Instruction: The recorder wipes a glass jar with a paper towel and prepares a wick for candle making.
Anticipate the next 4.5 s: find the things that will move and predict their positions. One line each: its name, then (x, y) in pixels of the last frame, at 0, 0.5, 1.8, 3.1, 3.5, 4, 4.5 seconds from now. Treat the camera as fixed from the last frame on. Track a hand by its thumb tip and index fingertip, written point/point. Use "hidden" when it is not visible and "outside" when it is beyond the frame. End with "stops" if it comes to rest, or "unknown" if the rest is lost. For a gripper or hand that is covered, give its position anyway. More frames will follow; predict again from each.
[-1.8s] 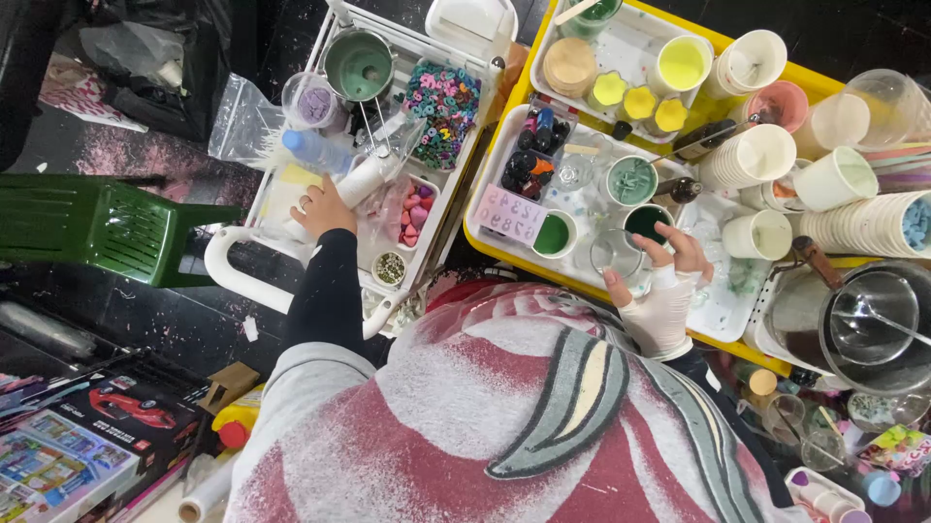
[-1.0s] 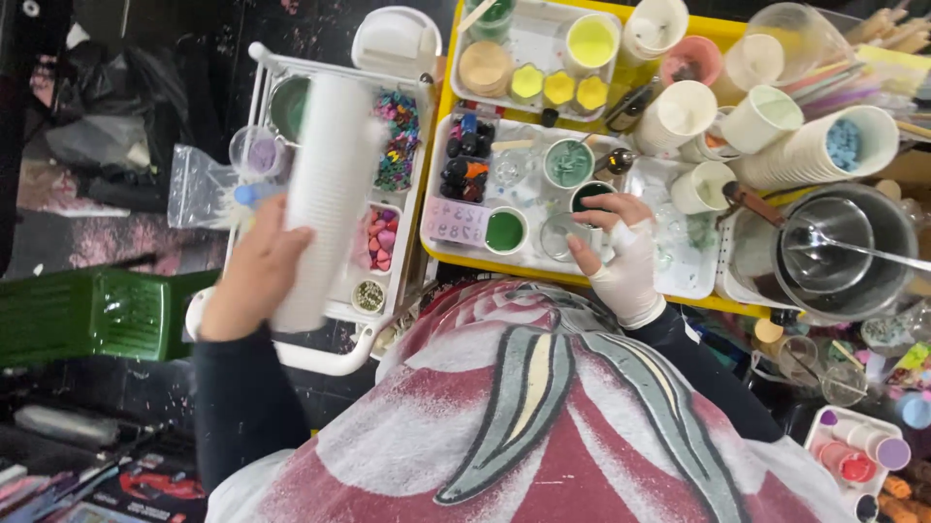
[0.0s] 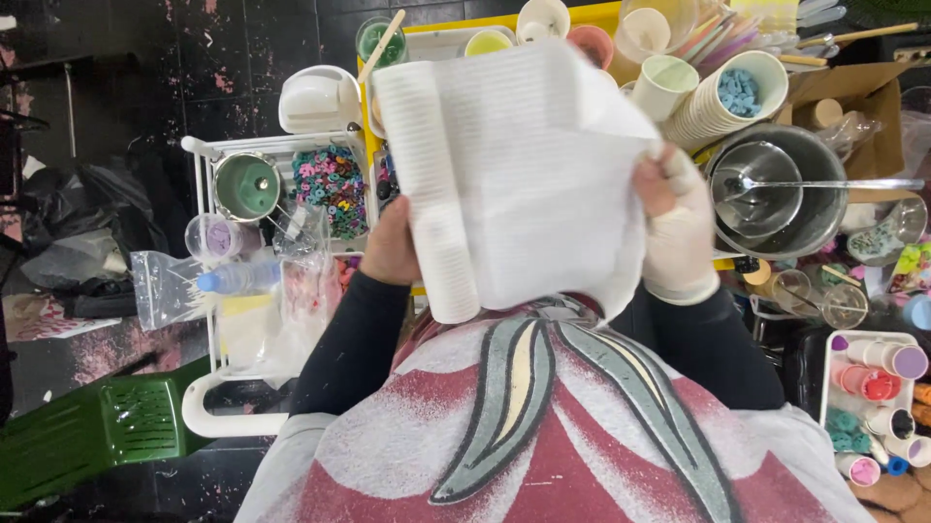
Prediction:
white paper towel roll: (428, 192) (374, 241) (460, 272) (150, 285) (254, 257) (273, 312) (284, 313)
white paper towel sheet: (560, 189) (555, 244) (536, 184) (771, 237) (653, 217) (615, 229) (593, 228)
left hand: (405, 194)/(448, 177) (365, 235)/(386, 195) (513, 306)/(490, 245) (158, 245)/(32, 301) (274, 265)/(227, 242) (305, 281)/(266, 269) (427, 303)/(428, 198)
right hand: (643, 163)/(633, 177) (667, 236)/(646, 235) (525, 245)/(553, 270) (879, 223)/(838, 219) (699, 266)/(777, 172) (645, 242)/(724, 190) (699, 186)/(703, 165)

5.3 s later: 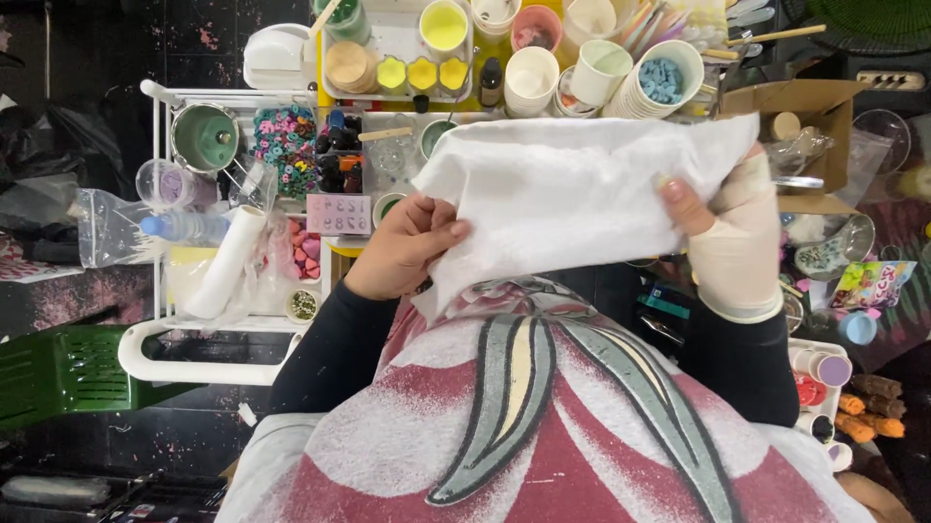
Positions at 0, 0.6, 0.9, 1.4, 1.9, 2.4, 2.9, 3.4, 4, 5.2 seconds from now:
white paper towel sheet: (575, 196) (528, 212) (534, 204) (527, 267) (525, 139) (536, 140) (539, 249) (641, 215) (579, 198) (525, 275)
clear glass jar: (446, 212) (446, 212) (446, 212) (446, 212) (446, 212) (446, 212) (446, 212) (446, 212) (462, 243) (513, 269)
left hand: (451, 234)/(430, 241) (429, 213)/(424, 185) (419, 230)/(356, 138) (418, 211)/(448, 223) (415, 92)/(479, 66) (502, 192)/(508, 158) (496, 247)/(514, 245) (461, 245)/(424, 186) (478, 274)/(436, 209) (515, 253)/(497, 220)
right hand: (662, 184)/(702, 130) (623, 237)/(616, 191) (643, 236)/(639, 206) (682, 323)/(644, 285) (550, 197)/(541, 175) (579, 195)/(567, 164) (552, 229)/(541, 208) (657, 223)/(658, 200) (600, 209)/(601, 193) (535, 360)/(485, 274)

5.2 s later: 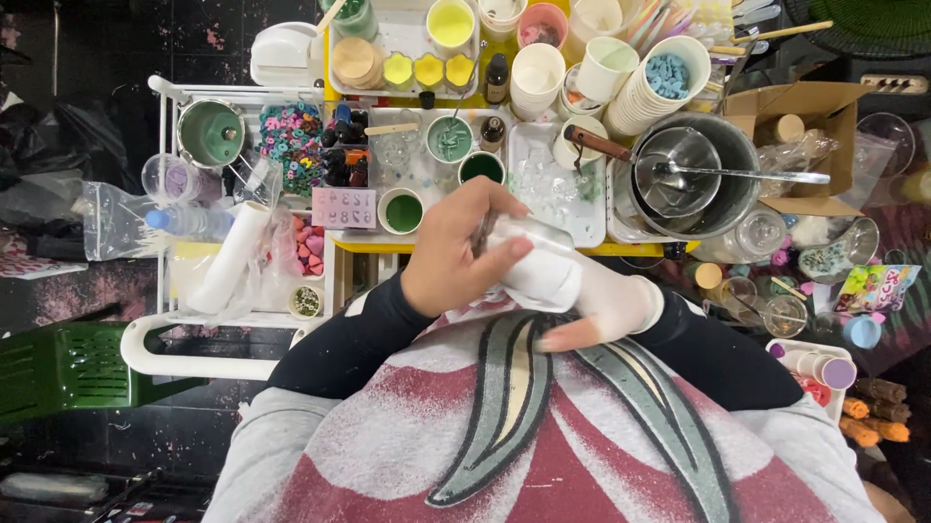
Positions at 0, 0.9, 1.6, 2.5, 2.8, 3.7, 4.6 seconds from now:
white paper towel sheet: (535, 264) (521, 251) (627, 193) (681, 206) (625, 209) (590, 210) (587, 225)
clear glass jar: (524, 259) (511, 246) (530, 210) (530, 223) (552, 213) (572, 186) (560, 210)
left hand: (526, 241)/(508, 209) (474, 235)/(486, 206) (543, 249)/(520, 178) (523, 253)/(523, 188) (550, 252)/(543, 179) (555, 245)/(556, 100) (523, 227)/(535, 160)
right hand: (545, 349)/(495, 264) (555, 278)/(488, 227) (635, 183)/(614, 184) (750, 190)/(672, 213) (623, 276)/(588, 209) (667, 228)/(544, 168) (693, 214)/(557, 189)

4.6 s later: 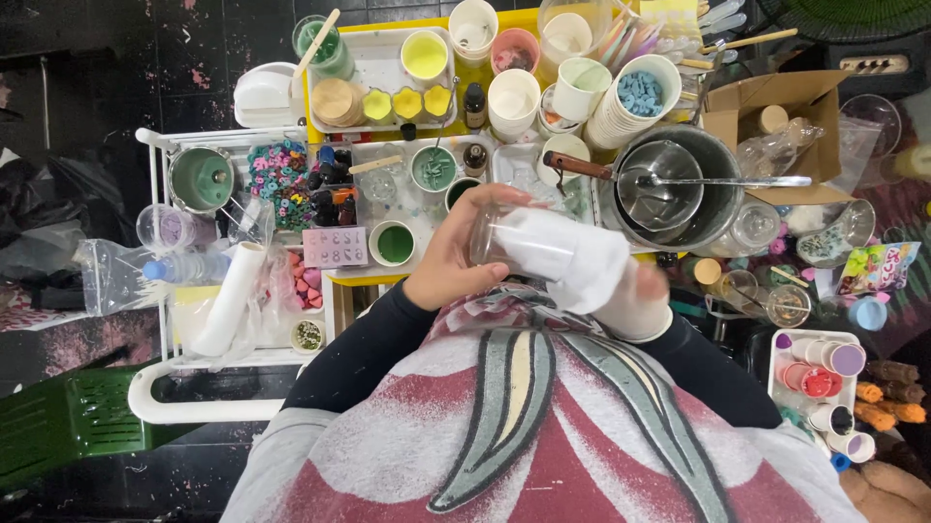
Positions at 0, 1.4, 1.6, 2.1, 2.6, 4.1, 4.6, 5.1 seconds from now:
white paper towel sheet: (570, 259) (552, 257) (562, 253) (651, 180) (572, 185) (609, 235) (612, 240) (562, 238)
clear glass jar: (541, 247) (532, 249) (539, 250) (511, 235) (553, 241) (454, 259) (451, 242) (444, 235)
left hand: (507, 267)/(514, 197) (545, 278)/(520, 201) (539, 285)/(533, 234) (459, 214)/(507, 207) (536, 276)/(522, 217) (480, 278)/(446, 238) (474, 254)/(434, 224) (469, 268)/(410, 220)
right hand: (670, 248)/(539, 221) (552, 315)/(507, 248) (618, 237)/(538, 231) (673, 186)/(657, 157) (662, 185)/(574, 161) (631, 244)/(628, 211) (638, 247)/(637, 218) (598, 234)/(585, 201)

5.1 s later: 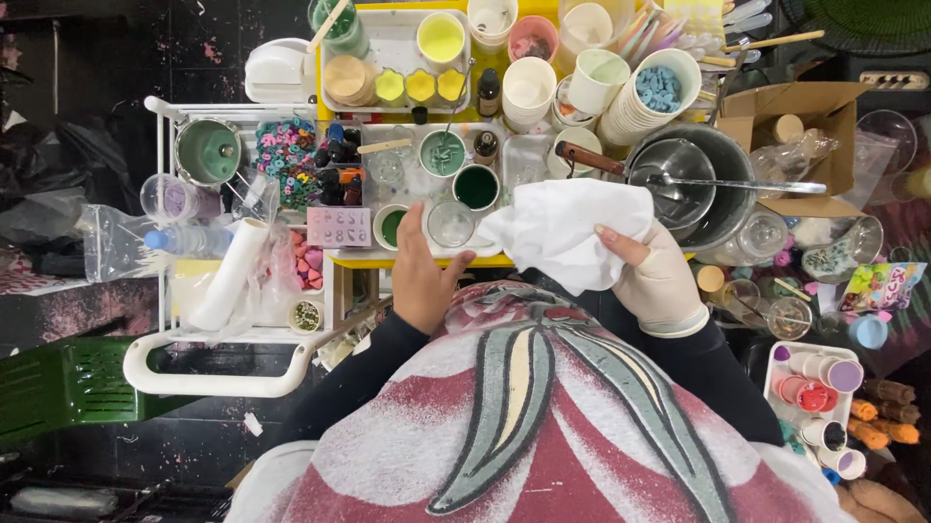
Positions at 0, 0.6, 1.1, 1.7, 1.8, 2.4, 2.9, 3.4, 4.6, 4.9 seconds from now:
white paper towel sheet: (570, 230) (529, 248) (522, 266) (531, 300) (532, 301) (572, 314) (652, 279) (664, 251) (609, 279) (573, 263)
left hand: (473, 256)/(417, 204) (498, 249)/(501, 220) (478, 253)/(482, 252) (534, 253)/(551, 251) (537, 258)/(554, 254) (586, 275)/(601, 270) (666, 236)/(685, 227) (673, 216)/(704, 193) (604, 262)/(596, 236) (563, 245)/(578, 236)
right hand: (606, 228)/(595, 193) (567, 236)/(557, 209) (589, 281)/(567, 261) (559, 251)/(554, 235) (562, 256)/(556, 240) (611, 268)/(610, 258) (704, 226)/(700, 217) (710, 204)/(712, 188) (635, 269)/(638, 267) (587, 243)/(596, 240)

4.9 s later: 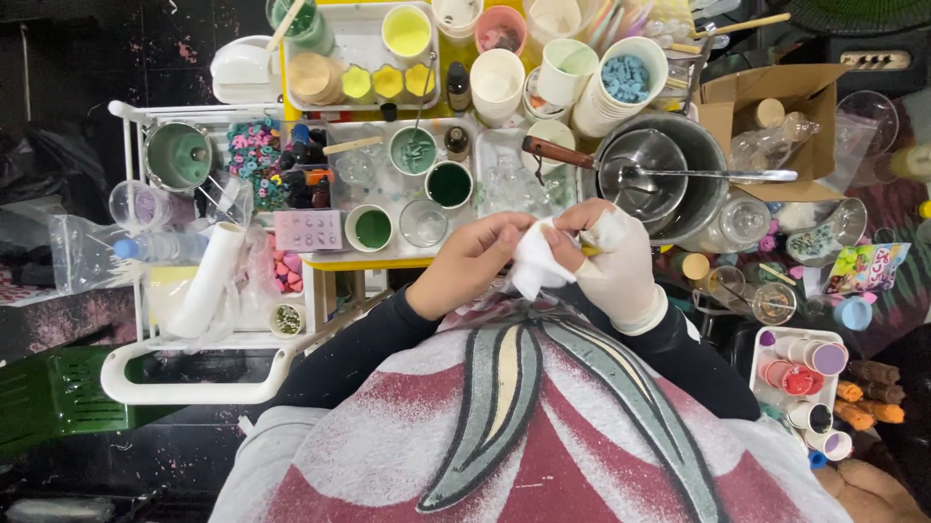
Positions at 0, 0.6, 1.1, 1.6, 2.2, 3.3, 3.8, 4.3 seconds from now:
white paper towel sheet: (535, 261) (489, 270) (472, 253) (188, 215) (183, 247) (223, 233) stops
left hand: (524, 243)/(541, 233) (481, 264)/(466, 260) (444, 262)/(448, 236) (182, 242)/(178, 233) (213, 239)/(210, 245) (507, 118)/(517, 97) (505, 18)/(487, 7) (503, 26)/(484, 17)
right hand: (548, 240)/(558, 237) (501, 251)/(522, 262) (470, 247)/(467, 246) (441, 258)/(432, 230) (454, 247)/(456, 263) (686, 253)/(668, 248) (742, 241)/(717, 243) (718, 230)/(695, 229)

